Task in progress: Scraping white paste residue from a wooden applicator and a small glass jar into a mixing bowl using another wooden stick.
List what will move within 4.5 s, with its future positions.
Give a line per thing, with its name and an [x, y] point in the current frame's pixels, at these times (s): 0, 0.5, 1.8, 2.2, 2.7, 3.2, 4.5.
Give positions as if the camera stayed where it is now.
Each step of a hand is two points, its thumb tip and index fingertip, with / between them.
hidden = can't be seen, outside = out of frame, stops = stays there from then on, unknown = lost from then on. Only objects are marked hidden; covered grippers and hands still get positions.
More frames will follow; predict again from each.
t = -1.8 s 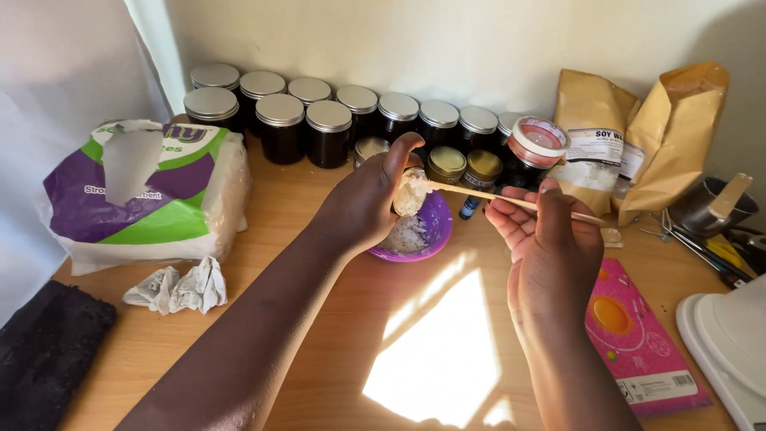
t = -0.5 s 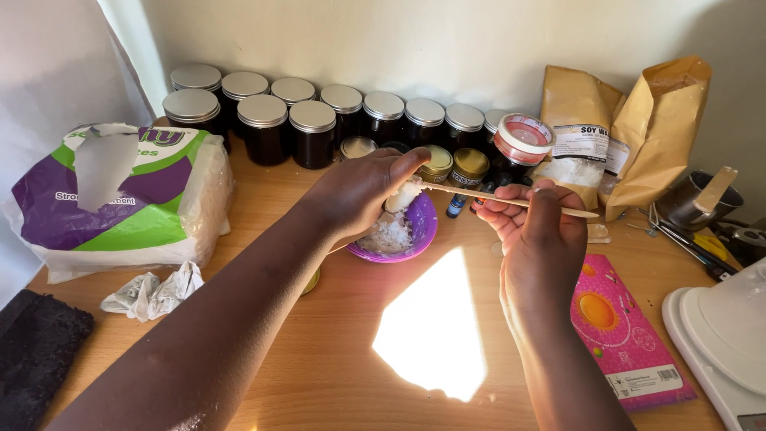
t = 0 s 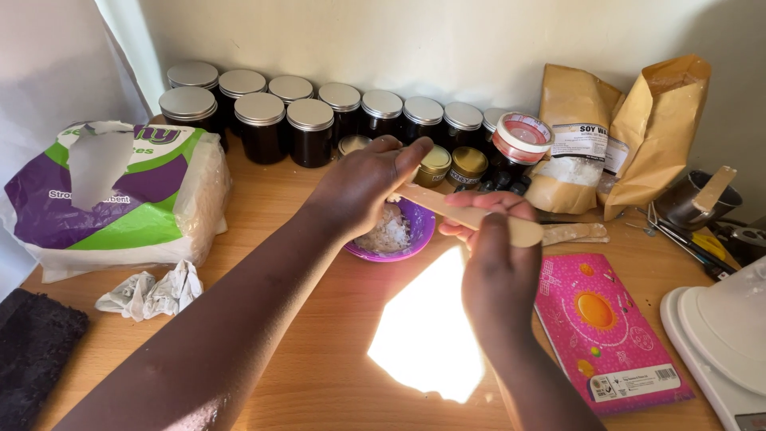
small glass jar of white paste: [393, 192] [389, 193] [412, 183] [392, 165] [370, 168] [362, 167] hidden
flat wooden stick: [469, 215] [459, 204] [508, 199] [430, 227] [391, 225] [480, 216] [380, 269]
left hand: [383, 185]/[429, 145] [379, 187]/[416, 150] [390, 201]/[425, 141] [362, 185]/[400, 114] [356, 198]/[369, 119] [355, 199]/[342, 110] [266, 243]/[309, 245]
right hand: [492, 212]/[482, 206] [464, 198]/[463, 198] [534, 194]/[522, 191] [437, 240]/[419, 221] [404, 276]/[367, 258] [497, 225]/[486, 209] [399, 307]/[368, 298]

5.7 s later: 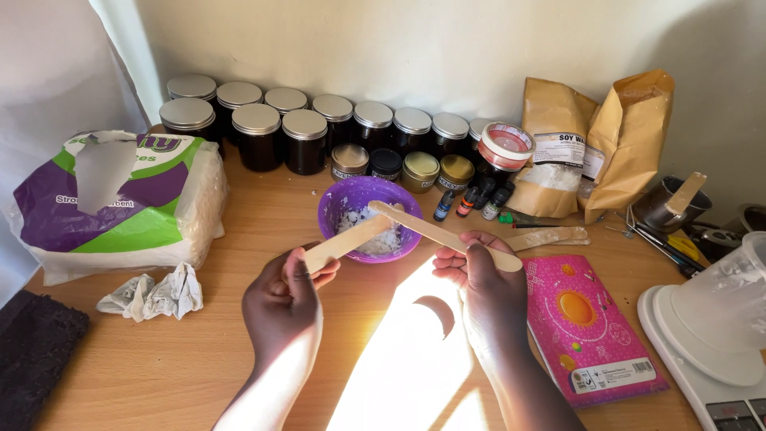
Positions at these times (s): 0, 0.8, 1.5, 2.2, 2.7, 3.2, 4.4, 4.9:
small glass jar of white paste: [418, 322] [418, 322] [418, 322] [468, 344] [521, 333] [515, 330] [520, 342] [517, 340]
flat wooden stick: [444, 237] [406, 245] [485, 220] [596, 264] [624, 282] [621, 285] [592, 300] [561, 300]
left hand: [297, 254]/[323, 250] [289, 252]/[319, 275] [262, 234]/[304, 244] [483, 382]/[441, 288] [541, 376]/[500, 291] [524, 360]/[516, 290] [521, 374]/[525, 318] [507, 365]/[522, 303]
right hand: [471, 246]/[462, 242] [406, 268]/[402, 255] [496, 228]/[496, 233] [660, 228]/[646, 215] [680, 234]/[670, 225] [692, 235]/[665, 229] [665, 260]/[638, 270] [629, 238]/[609, 256]

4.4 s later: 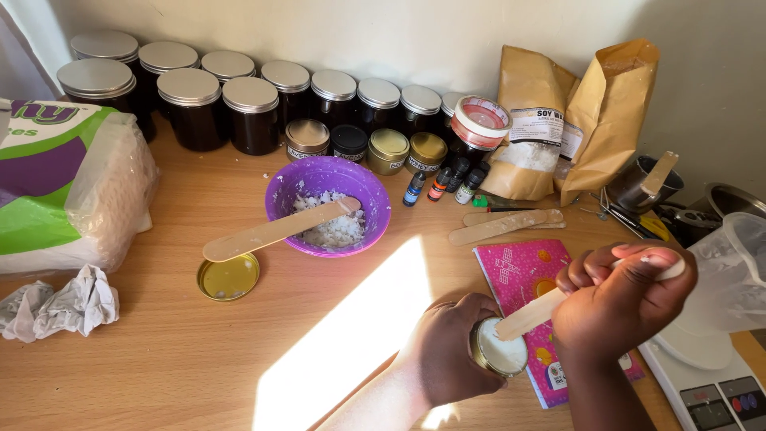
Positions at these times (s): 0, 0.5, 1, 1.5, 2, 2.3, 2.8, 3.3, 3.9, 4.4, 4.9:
flat wooden stick: [580, 297] [543, 294] [619, 295] [616, 299] [595, 305] [582, 300] [548, 283] [617, 300] [603, 309] [568, 302] [547, 296]
left hand: [499, 379]/[503, 315] [484, 370]/[500, 298] [509, 386]/[497, 286] [503, 370]/[502, 300] [505, 384]/[504, 314] [503, 385]/[505, 317] [503, 385]/[504, 315] [497, 366]/[499, 291] [513, 399]/[506, 322] [509, 402]/[505, 332] [508, 398]/[514, 331]
right hand: [667, 251]/[633, 262] [618, 224]/[596, 244] [732, 259]/[675, 269] [719, 254]/[670, 274] [685, 278]/[650, 281] [667, 261]/[631, 268] [617, 216]/[584, 240] [726, 261]/[666, 267] [690, 266]/[647, 281] [634, 252]/[604, 268] [607, 227]/[583, 246]

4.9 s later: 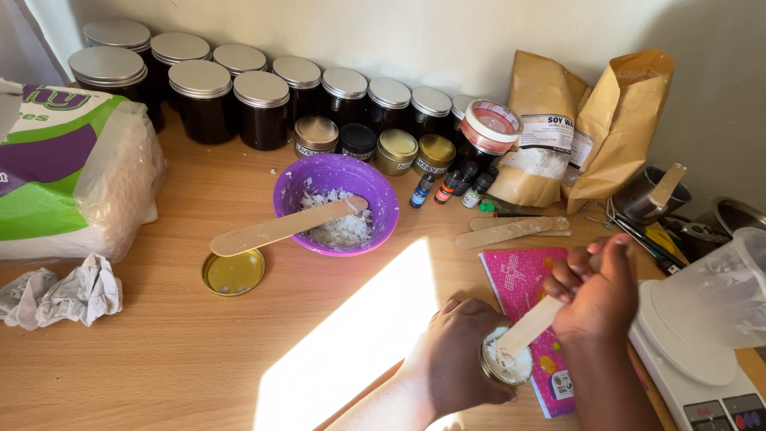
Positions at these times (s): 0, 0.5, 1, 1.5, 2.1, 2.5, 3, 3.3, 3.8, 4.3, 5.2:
flat wooden stick: [557, 302] [617, 317] [594, 307] [574, 298] [612, 322] [570, 287] [621, 305] [628, 315] [596, 307] [580, 300] [598, 309]
left hand: [514, 403]/[521, 336] [512, 392]/[514, 321] [510, 388]/[517, 327] [498, 378]/[511, 308] [511, 387]/[513, 321] [511, 391]/[512, 319] [498, 381]/[504, 297] [517, 383]/[507, 315] [513, 389]/[509, 321] stops
right hand: [621, 235]/[596, 253] [712, 286]/[663, 297] [674, 271]/[640, 281] [651, 237]/[617, 260] [703, 303]/[657, 302] [647, 232]/[607, 251] [735, 270]/[672, 276] [728, 291]/[673, 294] [671, 271]/[631, 281] [656, 243]/[625, 264] [672, 280]/[628, 287]

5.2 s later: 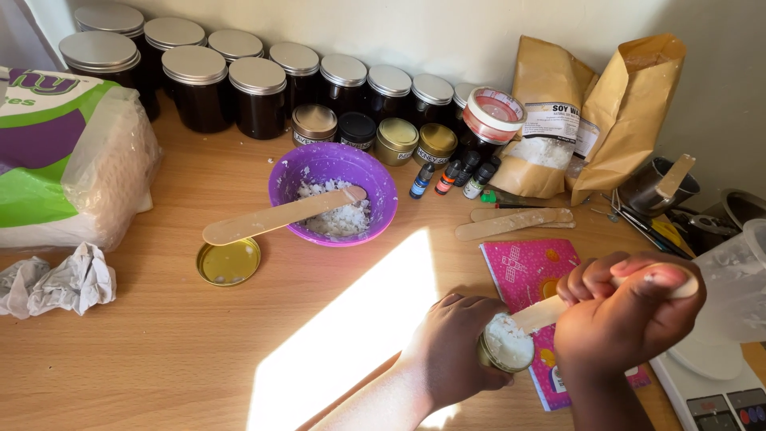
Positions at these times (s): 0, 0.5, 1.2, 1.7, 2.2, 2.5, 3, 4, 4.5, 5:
flat wooden stick: [596, 302] [577, 289] [638, 307] [637, 303] [629, 311] [635, 307] [615, 319] [573, 280] [616, 303] [624, 313]
left hand: [510, 386]/[509, 313] [503, 373]/[507, 296] [509, 377]/[507, 310] [503, 373]/[515, 311] [506, 370]/[500, 289] [508, 377]/[500, 296] [507, 381]/[504, 299] [506, 381]/[503, 299] [511, 378]/[500, 286] [510, 374]/[499, 285]
right hand: [674, 271]/[628, 279] [653, 229]/[616, 251] [733, 280]/[677, 289] [745, 257]/[685, 282] [748, 306]/[684, 303] [764, 279]/[695, 292] [710, 315]/[649, 304] [654, 236]/[605, 251] [723, 278]/[654, 282] [737, 298]/[668, 298]

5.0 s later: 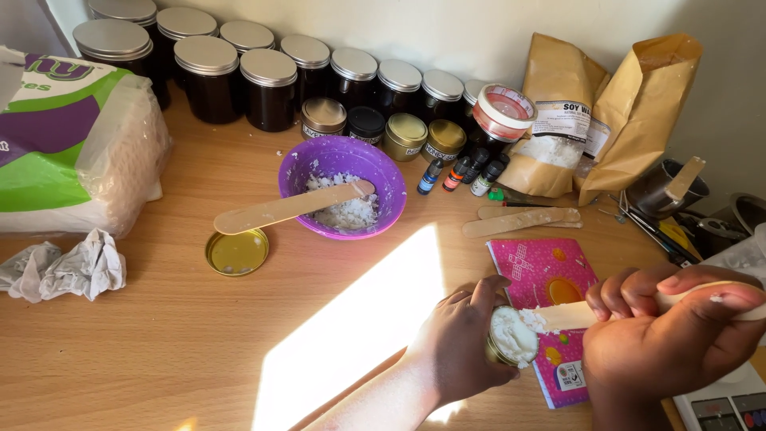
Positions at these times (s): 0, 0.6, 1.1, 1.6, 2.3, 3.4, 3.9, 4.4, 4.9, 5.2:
flat wooden stick: [637, 311] [589, 301] [594, 289] [643, 309] [636, 311] [596, 293] [585, 285] [639, 310] [639, 300] [643, 302]
right hand: [755, 297]/[681, 298] [654, 275]/[608, 279] [687, 239]/[633, 262] [763, 295]/[687, 300] [746, 305]/[679, 300] [672, 263]/[627, 271] [667, 229]/[622, 254] [757, 296]/[678, 304] [749, 253]/[685, 276] [730, 268]/[722, 278]

